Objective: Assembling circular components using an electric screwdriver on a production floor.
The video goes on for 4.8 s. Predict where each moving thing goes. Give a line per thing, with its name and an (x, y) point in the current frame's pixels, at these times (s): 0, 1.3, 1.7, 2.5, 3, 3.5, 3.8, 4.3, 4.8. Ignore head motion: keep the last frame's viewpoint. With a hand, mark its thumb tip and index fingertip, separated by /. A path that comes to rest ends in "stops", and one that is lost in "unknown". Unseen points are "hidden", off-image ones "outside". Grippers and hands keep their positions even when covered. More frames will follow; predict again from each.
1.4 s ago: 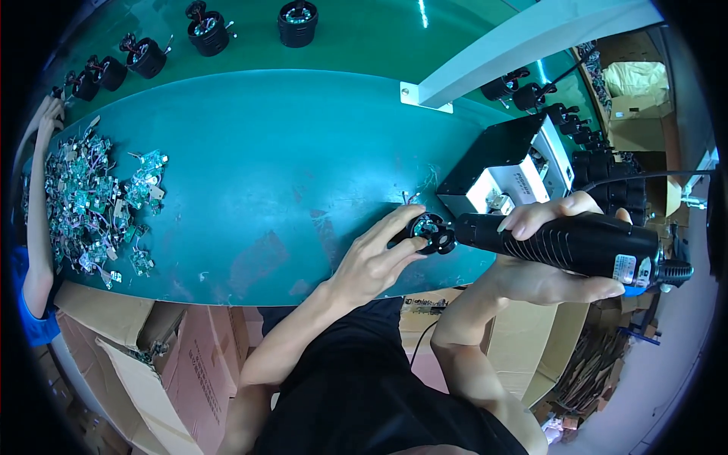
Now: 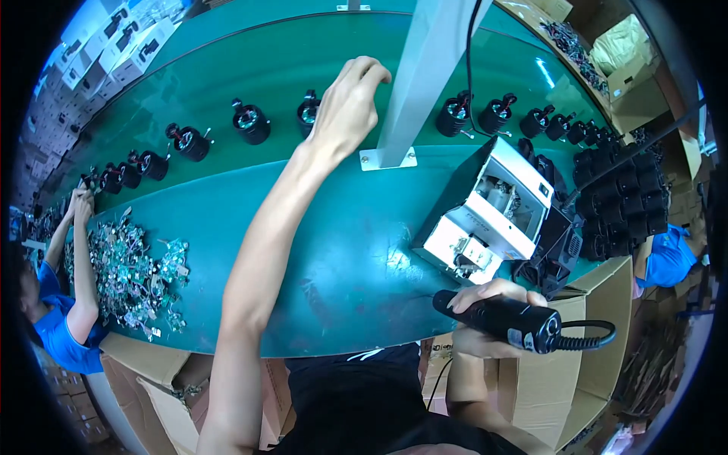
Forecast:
black electric screwdriver: (504, 320) (548, 302) (509, 345) (514, 364) (540, 315) (497, 279) (502, 277) (468, 274) (540, 318)
black cylindrical housing with circuit board: (453, 117) (353, 277) (375, 276) (375, 276) (400, 287) (403, 287) (406, 288) (405, 287) (360, 213)
left hand: (371, 90)/(374, 80) (356, 297)/(357, 283) (375, 299)/(373, 290) (378, 301)/(375, 291) (397, 308)/(393, 299) (400, 308)/(396, 300) (400, 309)/(397, 299) (398, 308)/(397, 299) (359, 236)/(350, 226)
right hand: (515, 362)/(540, 286) (570, 365)/(613, 265) (559, 403)/(593, 304) (544, 432)/(599, 332) (591, 370)/(614, 259) (569, 341)/(565, 210) (577, 332)/(564, 198) (535, 338)/(510, 194) (587, 383)/(616, 286)

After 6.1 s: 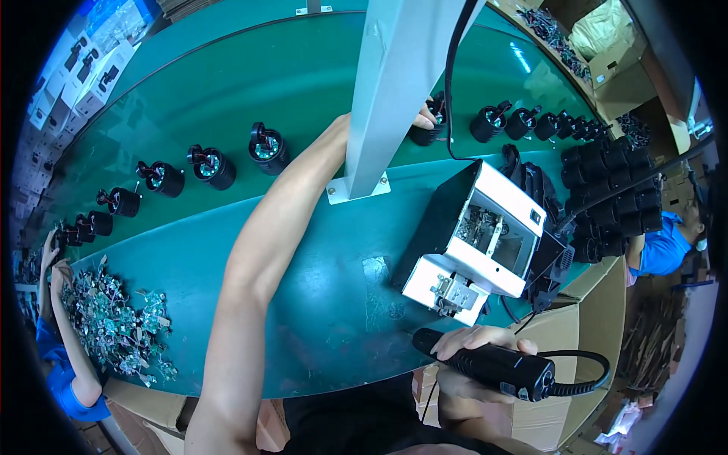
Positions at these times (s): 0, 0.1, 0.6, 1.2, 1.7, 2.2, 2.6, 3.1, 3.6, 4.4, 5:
black electric screwdriver: (489, 363) (486, 367) (533, 403) (525, 381) (478, 381) (459, 403) (503, 416) (536, 368) (488, 343) (513, 365) (482, 372)
black cylindrical housing with circuit board: (428, 123) (420, 108) (275, 318) (358, 313) (364, 310) (368, 312) (365, 312) (388, 322) (394, 322) (314, 187) (279, 155)
left hand: (424, 127)/(426, 119) (411, 104)/(411, 98) (284, 342)/(278, 322) (363, 335)/(357, 329) (366, 334)/(356, 329) (366, 336)/(359, 329) (366, 336)/(357, 330) (388, 345)/(381, 337) (389, 344)/(383, 337) (316, 227)/(299, 224) (340, 65)/(351, 55)
right hand: (496, 403)/(527, 338) (488, 407)/(526, 343) (554, 454)/(606, 380) (576, 419)/(596, 327) (533, 445)/(574, 355) outside/(549, 383) outside/(595, 407) (584, 426)/(621, 324) (561, 404)/(568, 277) (557, 415)/(580, 325) (491, 412)/(517, 336)

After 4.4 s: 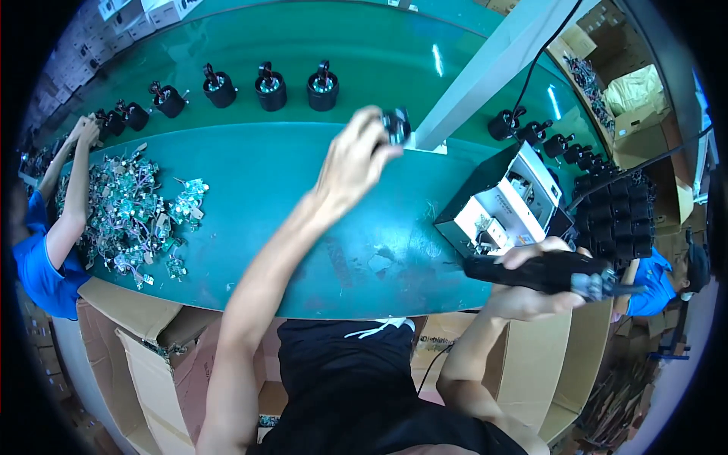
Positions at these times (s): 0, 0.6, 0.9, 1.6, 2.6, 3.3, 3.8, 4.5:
black electric screwdriver: (544, 273) (517, 284) (521, 282) (523, 273) (566, 258) (530, 293) (517, 299) (564, 261)
black cylindrical housing with circuit board: (392, 127) (356, 101) (341, 91) stops
black cylindrical housing with circuit board: (504, 124) (504, 124) (504, 124) (497, 120) (408, 253) (410, 252) (411, 252) (419, 254)
left hand: (394, 152)/(382, 144) (445, 46)/(454, 43) (474, 99)/(482, 94) (488, 123)/(495, 118) (406, 278)/(404, 266) (410, 280)/(405, 266) (411, 278)/(407, 266) (417, 277)/(415, 268)
right hand: (583, 318)/(590, 246) (524, 323)/(542, 260) (535, 323)/(552, 263) (536, 308)/(554, 258) (598, 307)/(609, 229) (577, 351)/(598, 268) (556, 364)/(588, 265) (598, 316)/(610, 235)

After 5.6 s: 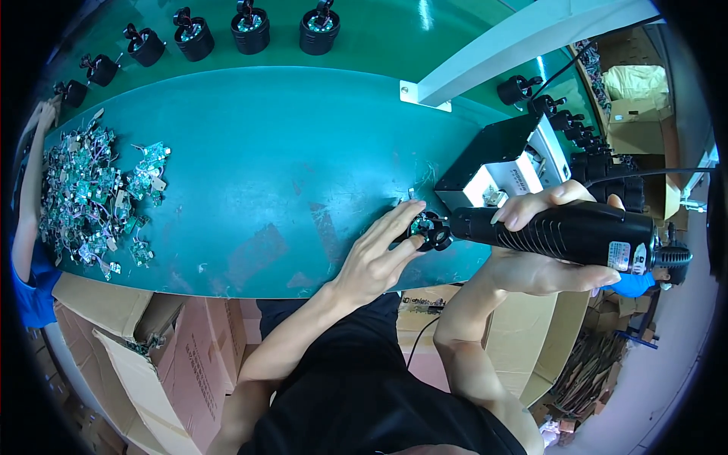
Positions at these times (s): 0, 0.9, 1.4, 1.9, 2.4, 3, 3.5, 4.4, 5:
black electric screwdriver: (557, 232) (565, 266) (513, 255) (510, 246) (510, 265) (510, 264) (502, 240) (500, 254) (505, 260)
black cylindrical housing with circuit board: hidden (421, 230) (374, 33) (354, 31) stops
right hand: (610, 292)/(620, 189) (604, 340)/(640, 235) (542, 295)/(546, 219) (528, 293)/(525, 215) (535, 298)/(537, 233) (539, 298)/(544, 236) (536, 273)/(535, 212) (516, 297)/(531, 223) (526, 306)/(537, 234)

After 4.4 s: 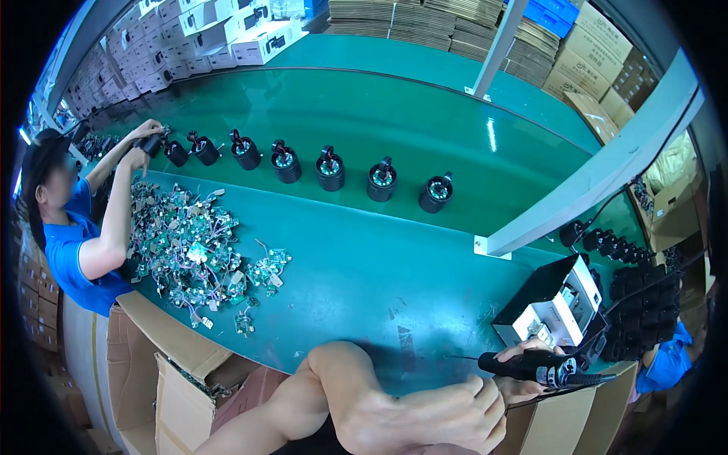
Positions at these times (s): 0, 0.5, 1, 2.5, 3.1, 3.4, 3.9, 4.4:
black electric screwdriver: (531, 366) (535, 370) (536, 380) stops
left hand: (482, 421)/(489, 410) (478, 420)/(502, 408) (396, 412)/(415, 414) (360, 405)/(350, 367) (357, 400)/(349, 368) unknown
right hand: (540, 395)/(558, 342) (547, 401)/(562, 350) (544, 411)/(565, 361) (548, 407)/(569, 356) (548, 410)/(569, 356) (548, 409)/(569, 355) (547, 408)/(568, 353) (547, 405)/(567, 349)

